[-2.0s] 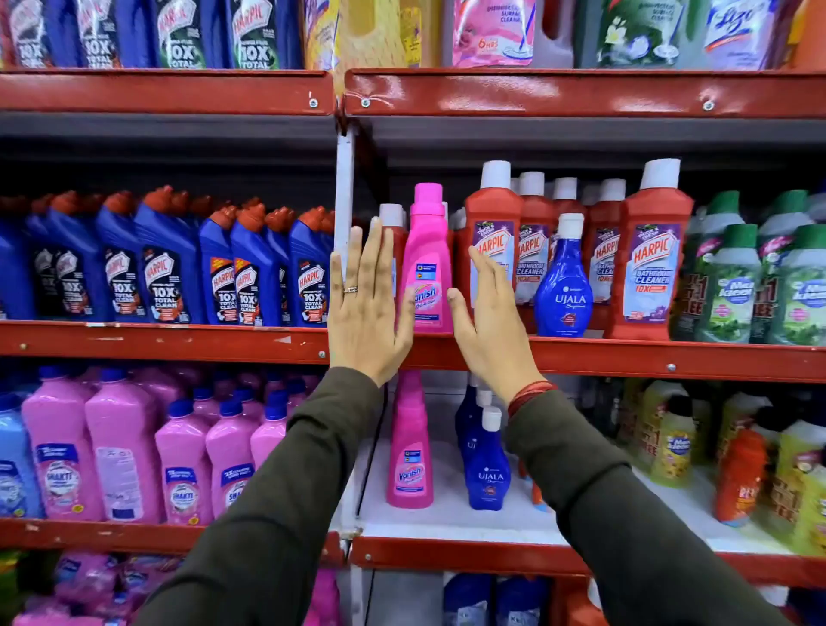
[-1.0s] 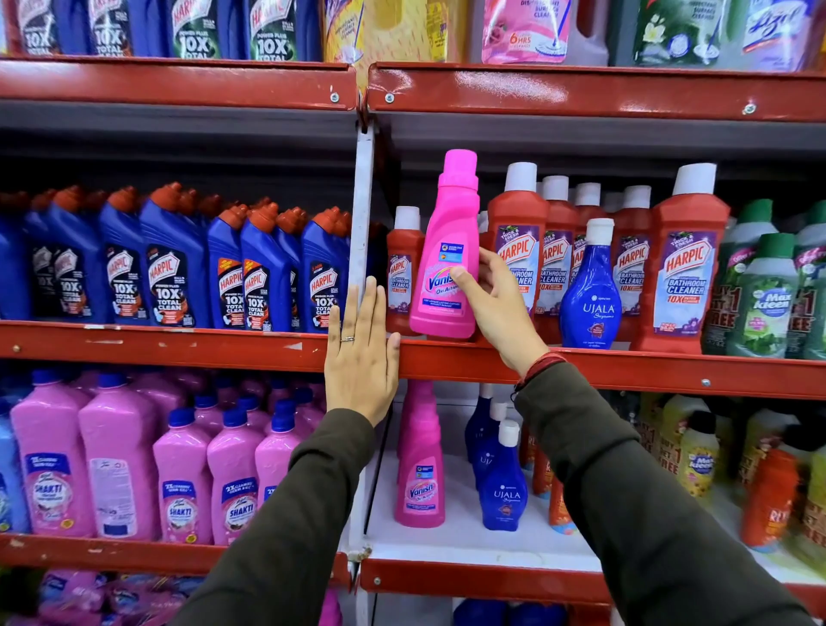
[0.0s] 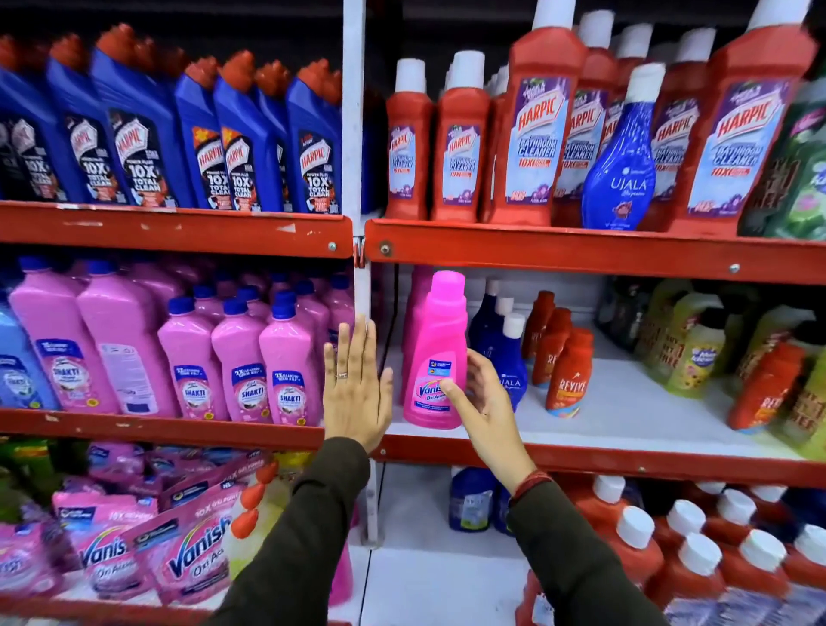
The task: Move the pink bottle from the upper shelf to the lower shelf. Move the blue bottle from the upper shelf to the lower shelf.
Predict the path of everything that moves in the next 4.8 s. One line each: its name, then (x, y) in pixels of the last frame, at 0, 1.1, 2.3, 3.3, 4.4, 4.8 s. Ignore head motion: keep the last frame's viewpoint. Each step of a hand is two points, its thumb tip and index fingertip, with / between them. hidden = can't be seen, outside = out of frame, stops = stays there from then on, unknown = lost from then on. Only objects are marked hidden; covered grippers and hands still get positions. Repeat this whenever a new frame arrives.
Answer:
pink Vanish bottle: (438, 355) (424, 373) stops
blue Ujala bottle: (622, 160) (622, 160) (622, 160) (660, 143) (515, 389) (514, 388)
left hand: (380, 366)/(357, 320) (386, 400)/(366, 358) (520, 214)/(495, 164) (521, 218)/(499, 165) (448, 401)/(422, 363) (444, 405)/(423, 365)
right hand: (446, 384)/(455, 352) (426, 396)/(438, 368) (643, 174)/(670, 135) (682, 142)/(690, 109) (522, 398)/(528, 367) (522, 398)/(527, 368)

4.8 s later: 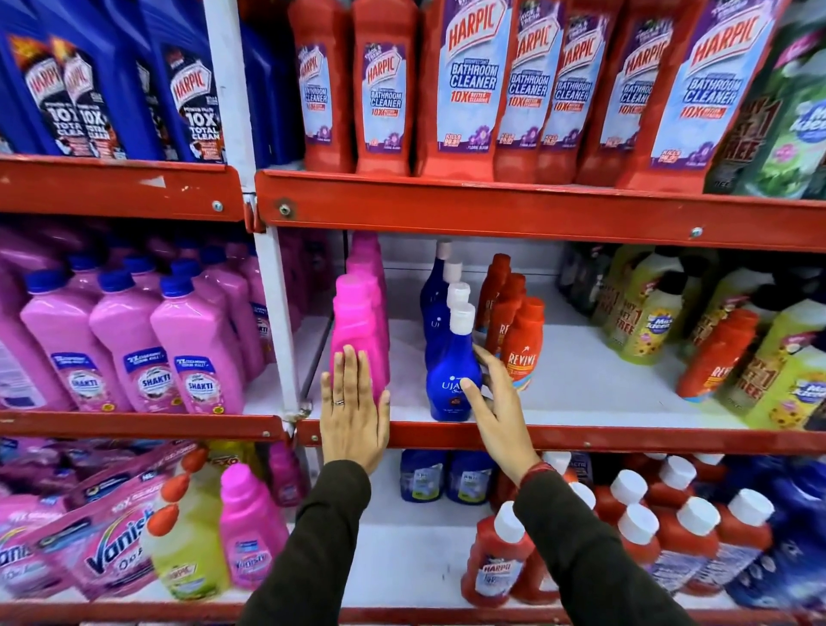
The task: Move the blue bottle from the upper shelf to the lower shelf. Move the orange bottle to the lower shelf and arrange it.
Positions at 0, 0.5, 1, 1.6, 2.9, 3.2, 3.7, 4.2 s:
orange Revive bottle: (718, 355) (718, 355) (718, 355) (714, 355) (537, 373) stops
left hand: (380, 388)/(350, 347) (382, 388)/(347, 347) (486, 385)/(469, 340) (486, 385)/(467, 344) (481, 388)/(466, 344) (481, 389)/(469, 344) (540, 400)/(522, 347) (522, 372)/(516, 372)
right hand: (464, 378)/(470, 345) (472, 380)/(482, 345) (632, 372)/(658, 340) (720, 339)/(747, 327) (532, 349)/(564, 341) (531, 348)/(562, 339) (587, 361)/(557, 355) (578, 365)/(549, 364)

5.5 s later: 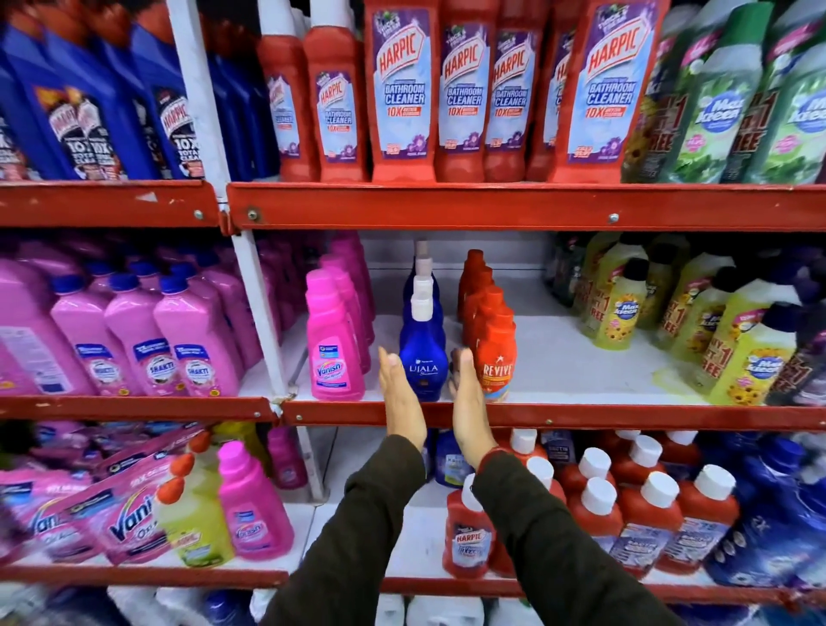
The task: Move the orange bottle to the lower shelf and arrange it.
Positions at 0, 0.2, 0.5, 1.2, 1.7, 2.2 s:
left hand: (393, 350)/(390, 345) (394, 348)/(414, 354) (399, 352)/(413, 354) (363, 373)/(360, 348) (309, 356)/(324, 352) (312, 356)/(320, 350)
right hand: (459, 356)/(443, 346) (458, 356)/(432, 355) (453, 358)/(436, 350) (431, 378)/(422, 364) (363, 357)/(346, 354) (352, 365)/(351, 361)

